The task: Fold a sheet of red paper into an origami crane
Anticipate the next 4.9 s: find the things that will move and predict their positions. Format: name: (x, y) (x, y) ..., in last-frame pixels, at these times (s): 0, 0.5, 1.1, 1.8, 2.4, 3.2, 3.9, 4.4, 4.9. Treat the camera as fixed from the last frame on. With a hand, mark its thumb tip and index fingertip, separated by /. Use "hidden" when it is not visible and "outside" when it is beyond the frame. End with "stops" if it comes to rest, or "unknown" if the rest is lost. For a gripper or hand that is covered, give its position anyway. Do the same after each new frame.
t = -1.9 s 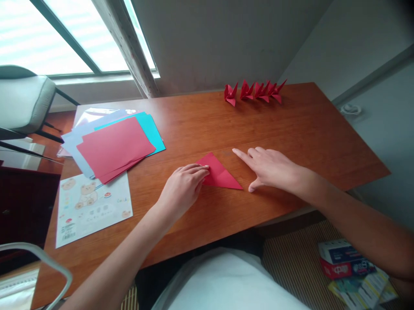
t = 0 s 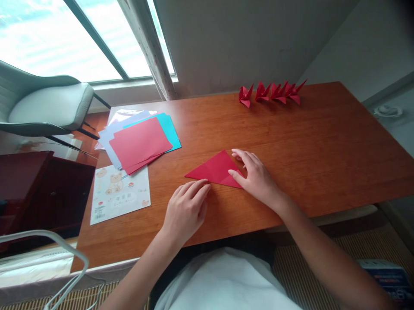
creased red paper sheet: (218, 170) (218, 174) (202, 177) (208, 197) (206, 177) (204, 178) (216, 191) (219, 192) (194, 164)
left hand: (203, 197)/(212, 187) (203, 194)/(214, 184) (190, 196)/(205, 178) (194, 191)/(206, 184) (199, 197)/(204, 174) (226, 205)/(217, 178) (217, 208)/(222, 188) (220, 209)/(223, 190) (198, 163)/(192, 150)
right hand: (231, 170)/(229, 152) (225, 189)/(218, 180) (203, 213)/(198, 194) (226, 209)/(212, 203) (215, 180)/(210, 159) (212, 160)/(203, 159) (215, 165)/(218, 174) (219, 173)/(215, 174) (211, 152)/(214, 151)

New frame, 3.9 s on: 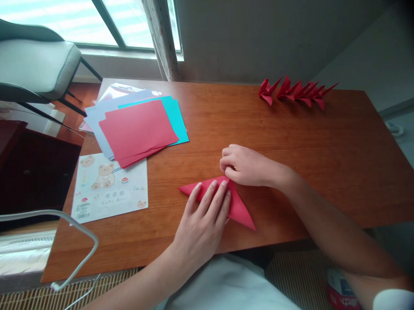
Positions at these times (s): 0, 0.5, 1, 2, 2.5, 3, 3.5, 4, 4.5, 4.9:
creased red paper sheet: (225, 197) (230, 199) (210, 167) (212, 165) (212, 165) (214, 166) (227, 157) (230, 155) (233, 153) (234, 153)
left hand: (225, 217)/(232, 195) (228, 218)/(233, 196) (215, 168)/(205, 149) (225, 170)/(217, 163) (225, 170)/(217, 163) (227, 170)/(219, 167) (244, 188)/(235, 187) (245, 188)/(238, 193) (247, 191)/(241, 196) (246, 193)/(241, 199)
right hand: (227, 167)/(229, 178) (231, 177)/(226, 178) (233, 156)/(236, 154) (230, 162)/(235, 164) (231, 161)/(236, 164) (235, 159)/(239, 165) (250, 146)/(252, 155) (256, 142)/(255, 153) (259, 139)/(257, 151) (259, 139)/(257, 150)

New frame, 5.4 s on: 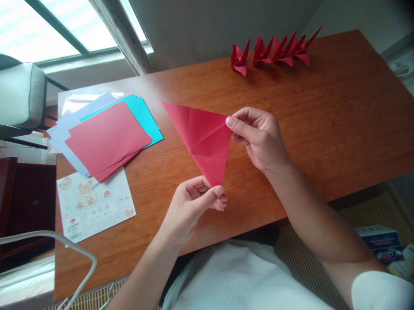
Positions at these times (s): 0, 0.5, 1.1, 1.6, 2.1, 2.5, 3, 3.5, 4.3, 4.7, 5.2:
left hand: (225, 188)/(224, 196) (227, 196)/(225, 201) (222, 187)/(227, 201) (227, 190)/(226, 203) (226, 191)/(225, 204) (226, 190)/(222, 205) (226, 191)/(221, 203) (224, 182)/(222, 190) (225, 187)/(222, 195) stops

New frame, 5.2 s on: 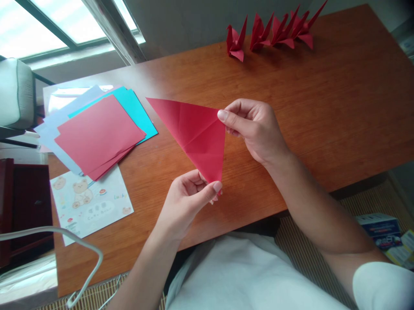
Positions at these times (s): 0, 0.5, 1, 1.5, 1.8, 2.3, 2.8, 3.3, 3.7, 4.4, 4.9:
creased red paper sheet: (199, 133) (198, 134) (198, 136) (197, 136) (196, 135) (196, 134) (184, 127) (197, 134) (198, 139) (199, 144) (198, 144)
left hand: (225, 183)/(221, 191) (225, 183)/(221, 191) (225, 182)/(220, 191) (227, 183)/(221, 189) (224, 183)/(220, 190) (217, 181)/(214, 190) (215, 171)/(212, 174) (224, 178)/(220, 185) (226, 181)/(221, 188) (228, 184)/(222, 195) (227, 186)/(223, 193)
right hand: (216, 112)/(226, 124) (214, 111)/(224, 124) (215, 112)/(223, 124) (213, 112)/(223, 124) (215, 111)/(222, 125) (219, 110)/(221, 120) (198, 168)/(195, 150) (210, 124)/(210, 126) (208, 122)/(213, 124) (211, 124)/(210, 127) (209, 123)/(214, 122)

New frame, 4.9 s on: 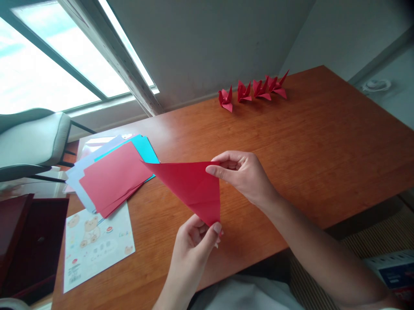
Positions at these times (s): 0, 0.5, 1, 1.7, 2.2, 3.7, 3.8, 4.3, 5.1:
left hand: (224, 223)/(222, 231) (225, 218)/(221, 227) (226, 220)/(223, 230) (228, 221)/(225, 230) (224, 217)/(222, 227) (224, 213)/(220, 212) (224, 213)/(220, 212) (224, 212)/(219, 211) (220, 211)/(217, 212)

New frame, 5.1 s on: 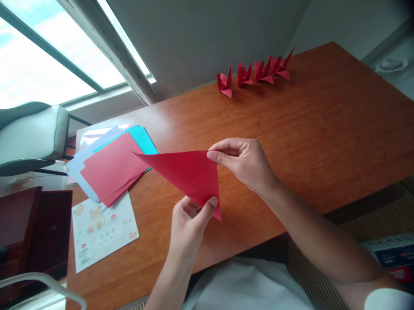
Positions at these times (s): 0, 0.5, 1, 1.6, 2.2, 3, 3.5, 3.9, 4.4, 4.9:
creased red paper sheet: (193, 173) (189, 179) (187, 180) (188, 172) (188, 172) (204, 164) (203, 163) (201, 163) (199, 165) (199, 167)
left hand: (218, 197)/(215, 199) (218, 200)/(214, 203) (217, 199)/(213, 205) (212, 196)/(210, 201) (199, 203)/(196, 208) (192, 192)/(193, 198) (192, 192)/(190, 192) (193, 191)/(196, 179) (202, 197)/(208, 192) (208, 205)/(210, 184)
right hand: (205, 155)/(207, 155) (202, 161)/(199, 160) (201, 164)/(202, 159) (205, 155)/(209, 154) (209, 168)/(210, 166) (220, 165)/(220, 167) (221, 167)/(223, 169) (219, 166)/(218, 168) (219, 174)/(217, 179) (216, 178)/(202, 172)

